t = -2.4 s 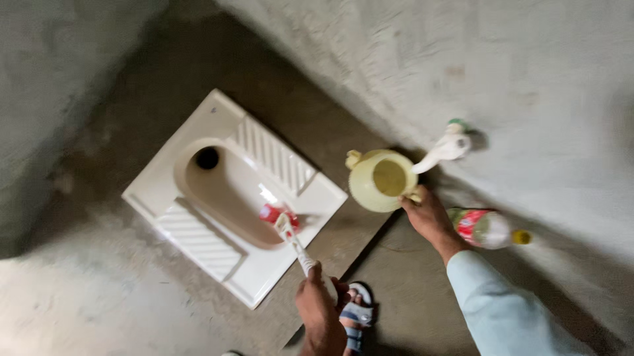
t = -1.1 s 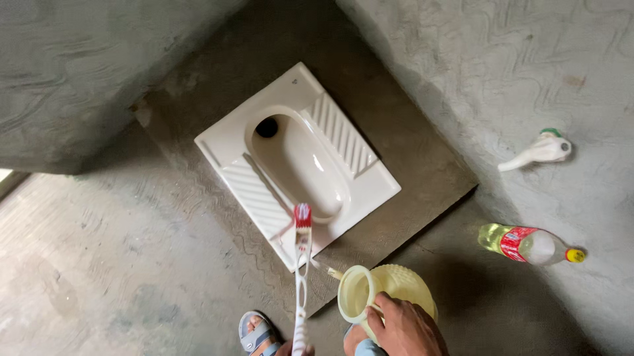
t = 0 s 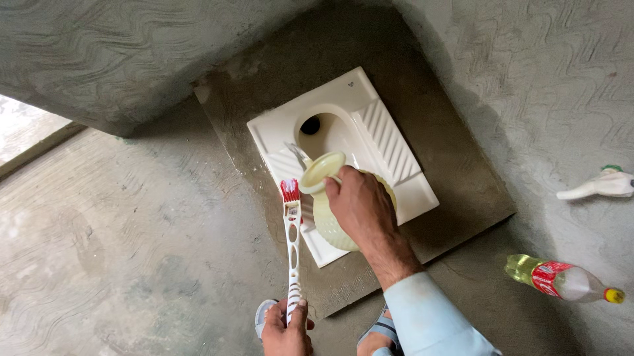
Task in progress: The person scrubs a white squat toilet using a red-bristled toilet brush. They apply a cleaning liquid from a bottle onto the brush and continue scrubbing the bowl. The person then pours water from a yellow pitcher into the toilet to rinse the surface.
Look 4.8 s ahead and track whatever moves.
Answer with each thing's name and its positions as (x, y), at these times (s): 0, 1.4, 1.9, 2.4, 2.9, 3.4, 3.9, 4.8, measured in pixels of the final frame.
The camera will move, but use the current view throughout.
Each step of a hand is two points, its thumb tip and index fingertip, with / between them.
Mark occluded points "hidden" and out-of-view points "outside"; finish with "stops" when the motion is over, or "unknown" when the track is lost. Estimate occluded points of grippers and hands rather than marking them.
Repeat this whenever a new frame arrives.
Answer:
white toilet brush with red bristles: (293, 247) (359, 222) (373, 239) (354, 240) (360, 229) (386, 222) (396, 215) (393, 221)
yellow plastic pitcher: (337, 206) (444, 248) (450, 302) (419, 280) (413, 207) (480, 207) (494, 197) (494, 196)
left hand: (301, 302)/(297, 303) (363, 273)/(355, 273) (375, 292)/(366, 291) (362, 288)/(355, 290) (367, 273)/(362, 277) (392, 264)/(386, 269) (406, 256)/(401, 261) (414, 266)/(412, 266)
right hand: (328, 182)/(338, 185) (464, 208)/(470, 217) (455, 279)/(458, 288) (423, 256)/(428, 262) (432, 202)/(434, 211) (513, 212)/(506, 227) (531, 210)/(524, 212) (404, 250)/(394, 241)

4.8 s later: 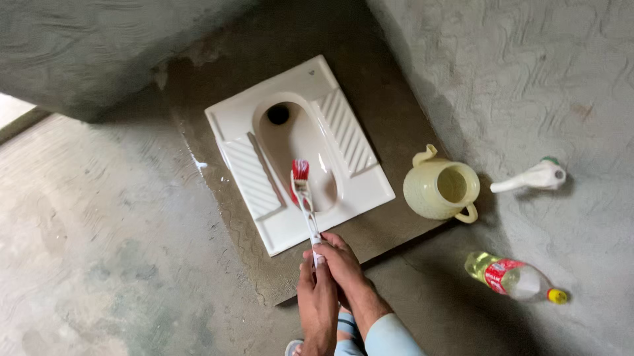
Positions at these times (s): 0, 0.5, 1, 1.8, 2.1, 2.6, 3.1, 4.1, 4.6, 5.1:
white toilet brush with red bristles: (310, 218) (321, 214) (328, 225) (306, 212) (304, 211) (313, 222) (310, 205) (332, 246) (339, 235) (347, 230)
left hand: (320, 262)/(325, 262) (337, 254)/(334, 251) (350, 270)/(344, 261) (318, 230)/(318, 223) (312, 225)/(301, 208) (327, 221)/(318, 207) (317, 211)/(315, 211) (338, 249)/(336, 242) (354, 243)/(335, 233) (361, 248)/(342, 226)
right hand: (317, 246)/(314, 238) (330, 238)/(330, 230) (341, 254)/(340, 249) (314, 215)/(310, 211) (319, 224)/(303, 208) (313, 214)/(309, 201) (303, 202)/(307, 191) (328, 242)/(334, 239) (331, 237)/(338, 230) (329, 227)/(331, 222)

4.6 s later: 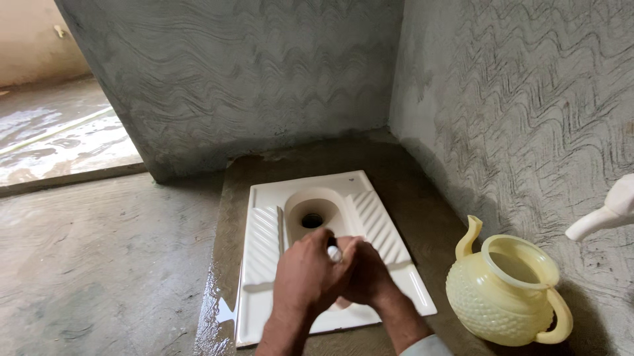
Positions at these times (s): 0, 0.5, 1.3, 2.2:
white toilet brush with red bristles: (334, 254) (347, 257) (310, 251) (306, 233)
left hand: (352, 244)/(330, 244) (361, 272)/(342, 237) (335, 232)/(319, 232) (328, 223)/(336, 209)
right hand: (323, 267)/(335, 265) (324, 259)/(329, 252) (309, 265)/(322, 247) (312, 235)/(328, 228)

